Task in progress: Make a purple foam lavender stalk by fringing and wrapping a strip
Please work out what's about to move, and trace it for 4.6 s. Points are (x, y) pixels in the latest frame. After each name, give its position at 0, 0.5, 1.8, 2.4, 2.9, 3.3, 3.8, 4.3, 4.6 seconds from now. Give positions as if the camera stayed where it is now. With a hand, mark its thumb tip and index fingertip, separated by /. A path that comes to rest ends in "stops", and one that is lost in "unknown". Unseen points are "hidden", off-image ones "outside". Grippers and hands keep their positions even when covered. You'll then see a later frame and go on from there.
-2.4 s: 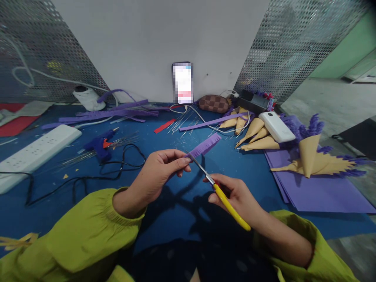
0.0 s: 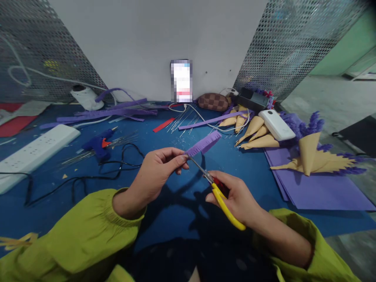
right hand: (202, 196)/(204, 181) (202, 197)/(204, 180) (201, 196)/(206, 189) (204, 197)/(206, 192) (202, 198)/(204, 183) (202, 198)/(205, 187) stops

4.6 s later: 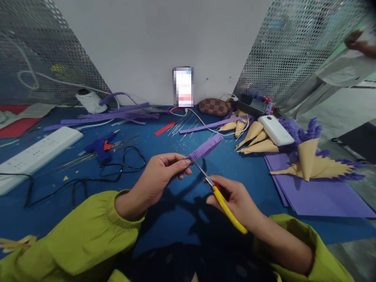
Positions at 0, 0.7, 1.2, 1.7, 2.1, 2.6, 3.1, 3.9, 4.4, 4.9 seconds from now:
purple fringed foam strip: (205, 147) (202, 146) (202, 147) (202, 147) (203, 147) (203, 148) (202, 148) (205, 139) (208, 141) (209, 144)
scissors with yellow and red handles: (216, 190) (214, 191) (216, 192) (215, 192) (215, 192) (214, 193) (213, 191) (221, 184) stops
left hand: (193, 162)/(191, 167) (191, 159)/(189, 163) (192, 160)/(191, 164) (190, 160)/(189, 165) (191, 160)/(189, 167) (191, 160)/(188, 168) (192, 160)/(189, 167) (198, 151)/(195, 155) (199, 155)/(195, 158) (200, 157)/(197, 160)
right hand: (205, 197)/(205, 191) (202, 201)/(204, 183) (202, 200)/(206, 193) (202, 202)/(204, 188) (201, 201)/(205, 192) (200, 202)/(208, 196) (199, 202)/(209, 195) (209, 191)/(209, 173) (211, 194)/(209, 177) (211, 194)/(210, 177)

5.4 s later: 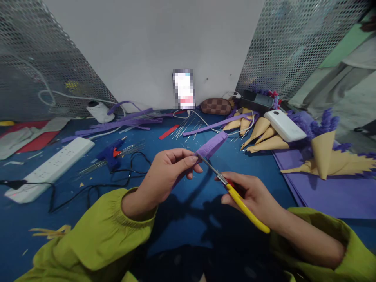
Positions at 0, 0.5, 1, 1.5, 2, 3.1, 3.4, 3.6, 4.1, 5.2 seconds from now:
right hand: (217, 197)/(217, 189) (218, 198)/(217, 189) (217, 197)/(216, 186) (217, 197)/(216, 179) (216, 198)/(215, 178) (216, 199)/(215, 185) (218, 197)/(216, 188) (218, 198)/(214, 186) (216, 198)/(216, 179) (216, 198)/(216, 182)

